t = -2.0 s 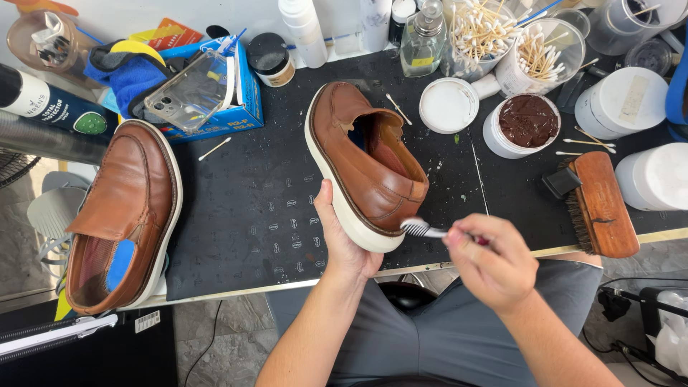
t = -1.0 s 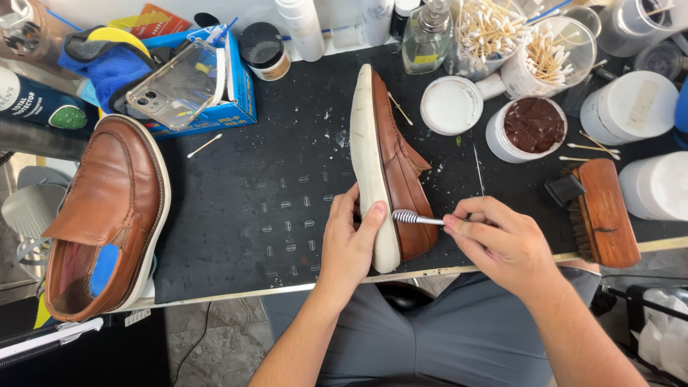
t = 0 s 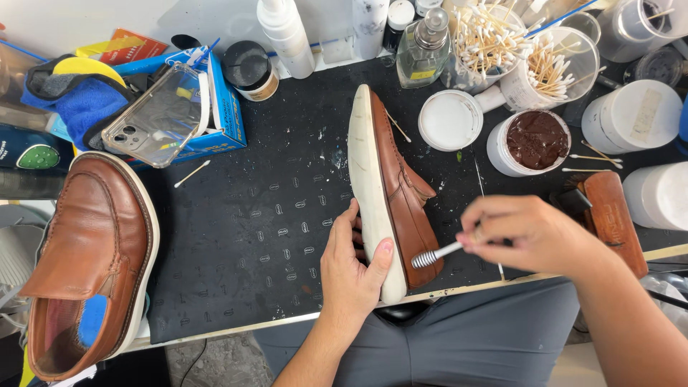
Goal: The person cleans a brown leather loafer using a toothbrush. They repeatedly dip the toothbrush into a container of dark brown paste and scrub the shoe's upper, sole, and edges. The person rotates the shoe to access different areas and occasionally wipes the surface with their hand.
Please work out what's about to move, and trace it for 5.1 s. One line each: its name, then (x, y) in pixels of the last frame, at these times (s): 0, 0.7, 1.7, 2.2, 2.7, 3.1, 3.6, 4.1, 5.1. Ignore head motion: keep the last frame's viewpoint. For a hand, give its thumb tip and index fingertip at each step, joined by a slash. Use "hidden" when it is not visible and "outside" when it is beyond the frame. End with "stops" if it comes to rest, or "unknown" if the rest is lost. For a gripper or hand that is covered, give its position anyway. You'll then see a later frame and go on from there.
brown leather loafer: (391, 196) (411, 188) (390, 205) (402, 259) (375, 295) (380, 367) outside outside (389, 338)
white and pink toothbrush: (456, 246) (445, 208) (469, 270) (534, 297) (524, 263) (492, 229) (506, 252) (453, 294) (428, 272)
left hand: (393, 239)/(356, 202) (390, 243)/(356, 202) (341, 247)/(337, 210) (469, 373)/(489, 348) (323, 316)/(257, 248) (355, 322)/(278, 266) (423, 385)/(343, 309) (309, 191)/(311, 159) (400, 186)/(393, 150)
right hand: (467, 250)/(468, 246) (454, 220)/(454, 210) (482, 280)/(479, 269) (516, 296)/(521, 250) (524, 256)/(524, 221) (496, 227)/(492, 188) (496, 276)/(507, 253) (465, 303)/(456, 287) (438, 273)/(438, 267)

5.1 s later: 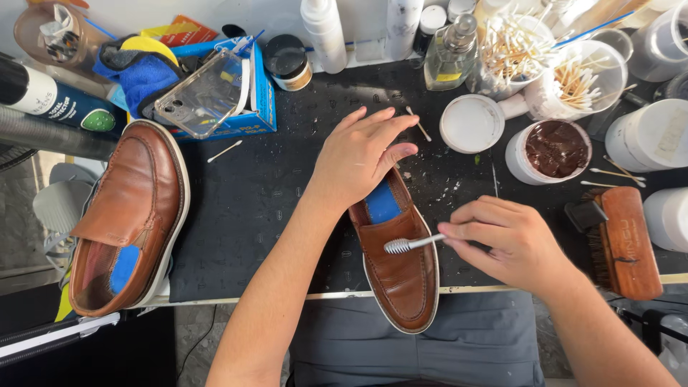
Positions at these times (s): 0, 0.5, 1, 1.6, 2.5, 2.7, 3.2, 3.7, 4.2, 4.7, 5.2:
brown leather loafer: (393, 239) (361, 250) (355, 255) (366, 253) (404, 254) (418, 252) (438, 226) (446, 219) (447, 220) (451, 225) (472, 221)
white and pink toothbrush: (436, 238) (409, 256) (402, 242) (448, 298) (463, 303) (506, 271) (489, 296) (509, 296) (609, 181) (607, 179) (506, 295)
left hand: (416, 153)/(412, 119) (420, 158)/(417, 113) (422, 164)/(418, 113) (423, 163)/(419, 113) (420, 164)/(414, 113) (409, 161)/(397, 108) (363, 147)/(340, 117) (360, 143)/(339, 115) (359, 146)/(341, 117) (360, 146)/(342, 116) (383, 189)/(355, 144)
right hand: (447, 240)/(447, 233) (442, 277)/(420, 247) (433, 263)/(415, 238) (459, 299)/(464, 290) (474, 306)/(473, 296) (510, 285)/(507, 268) (490, 308)/(496, 293) (508, 304)/(518, 294) (615, 196)/(623, 191) (612, 191)/(616, 184) (505, 303)/(513, 288)

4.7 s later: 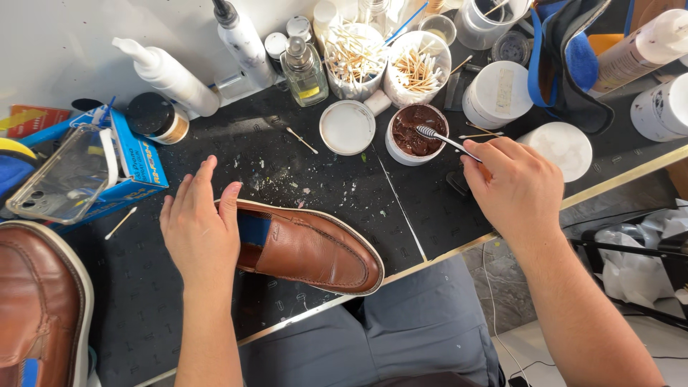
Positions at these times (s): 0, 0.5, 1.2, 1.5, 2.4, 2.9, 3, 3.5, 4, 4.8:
brown leather loafer: (285, 245) (284, 241) (284, 245) (283, 244) (283, 247) (283, 246) (283, 245) (283, 246) (281, 247) (275, 269)
white and pink toothbrush: (459, 147) (416, 276) (412, 267) (408, 265) (407, 270) (407, 274) (405, 263) (411, 278) (400, 283) (424, 238)
left hand: (237, 182)/(211, 160) (253, 221)/(219, 185) (266, 230)/(257, 181) (264, 231)/(255, 181) (265, 227)/(250, 180) (266, 228)/(250, 180) (267, 228)/(251, 180) (267, 228)/(250, 179) (263, 226)/(250, 178) (201, 366)/(194, 247)
right hand: (466, 157)/(467, 150) (418, 283)/(418, 268) (415, 276)/(416, 267) (414, 269)/(414, 261) (409, 272)/(410, 266) (411, 272)/(410, 266) (411, 262)/(411, 255) (418, 279)/(416, 270) (409, 279)/(409, 274) (438, 253)/(431, 239)

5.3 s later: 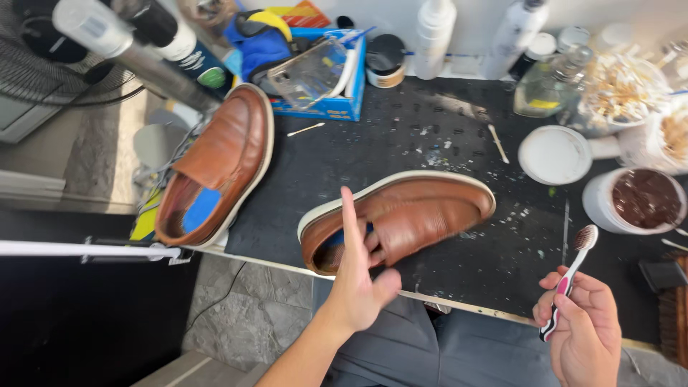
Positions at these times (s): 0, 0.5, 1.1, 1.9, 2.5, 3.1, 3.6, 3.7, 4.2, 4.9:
brown leather loafer: (398, 218) (376, 207) (376, 207) (376, 207) (376, 207) (376, 207) (376, 207) (386, 203) (338, 170) (340, 169)
brown leather loafer: (217, 167) (229, 166) (229, 174) (510, 296) (476, 289) (490, 296) (488, 291) (485, 292) (453, 272) (474, 257)
white and pink toothbrush: (566, 282) (548, 237) (548, 220) (548, 220) (548, 220) (548, 220) (548, 220) (548, 220) (548, 220) (575, 254)
left hand: (392, 276)/(343, 197) (188, 196)/(172, 197) (229, 285)/(154, 229) (437, 350)/(421, 269) outside/(481, 333) outside/(560, 371) (392, 237)/(370, 220) (397, 215)/(381, 194) (334, 161)/(325, 133) (462, 309)/(440, 235)
right hand: (564, 299)/(564, 273) (561, 269)/(561, 252) (488, 246)/(495, 206) outside/(616, 234) (670, 304)/(604, 233) (595, 261)/(597, 208) (595, 249)/(590, 202) (591, 247)/(586, 202) (560, 238)/(569, 212) (573, 277)/(591, 261)

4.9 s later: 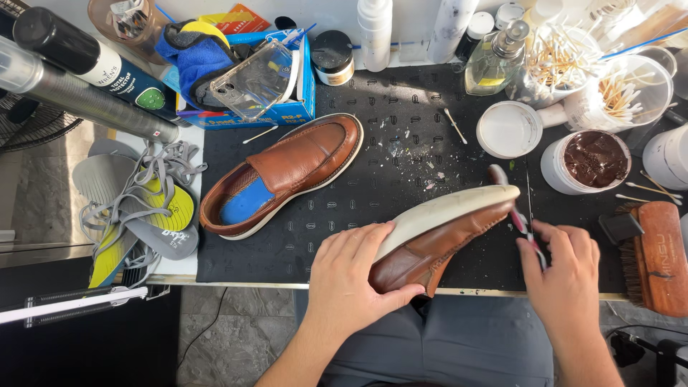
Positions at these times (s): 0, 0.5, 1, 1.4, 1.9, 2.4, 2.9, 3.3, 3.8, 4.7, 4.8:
brown leather loafer: (430, 239) (423, 216) (424, 216) (427, 213) (428, 210) (432, 209) (429, 202) (432, 200) (432, 200) (435, 195) (436, 193)
white and pink toothbrush: (520, 220) (531, 222) (510, 231) (435, 250) (481, 225) (434, 248) (508, 213) (624, 184) (631, 188) (452, 233) (477, 215)
left hand: (421, 293)/(390, 224) (413, 260)/(392, 198) (413, 259)/(392, 197) (415, 258)/(395, 197) (413, 256)/(393, 197) (419, 255)/(398, 195) (419, 250)/(393, 193) (427, 243)/(396, 189) stops
right hand: (522, 242)/(536, 224) (552, 246)/(555, 237) (512, 258)/(522, 236) (449, 270)/(445, 247) (474, 248)/(476, 227) (448, 260)/(444, 246) (517, 229)/(517, 222) (622, 201)/(622, 186) (632, 205)/(635, 189) (473, 246)/(468, 227) (478, 242)/(477, 223)

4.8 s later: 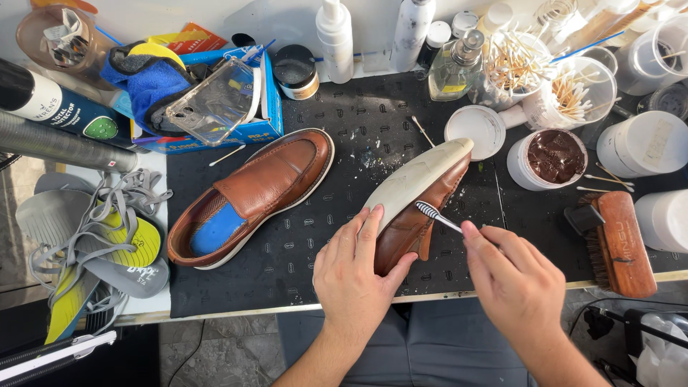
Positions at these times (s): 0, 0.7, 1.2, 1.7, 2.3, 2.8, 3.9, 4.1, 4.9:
brown leather loafer: (414, 206) (413, 209) (404, 211) (380, 196) (379, 177) hidden (375, 197) stops
white and pink toothbrush: (456, 227) (455, 219) (442, 224) (457, 227) (454, 245) (469, 243) (490, 223) (504, 224) (503, 221)
left hand: (414, 258)/(374, 206) (411, 259)/(375, 206) (397, 255)/(372, 200) (371, 234)/(351, 179) (386, 206)/(376, 154) unknown
right hand: (458, 252)/(456, 234) (457, 232)/(460, 227) (454, 239)/(453, 223) (473, 244)/(475, 225) (459, 271)/(461, 246) (469, 262)/(471, 236) (488, 228)/(498, 212) (495, 231)/(506, 215) (495, 224)/(501, 206)

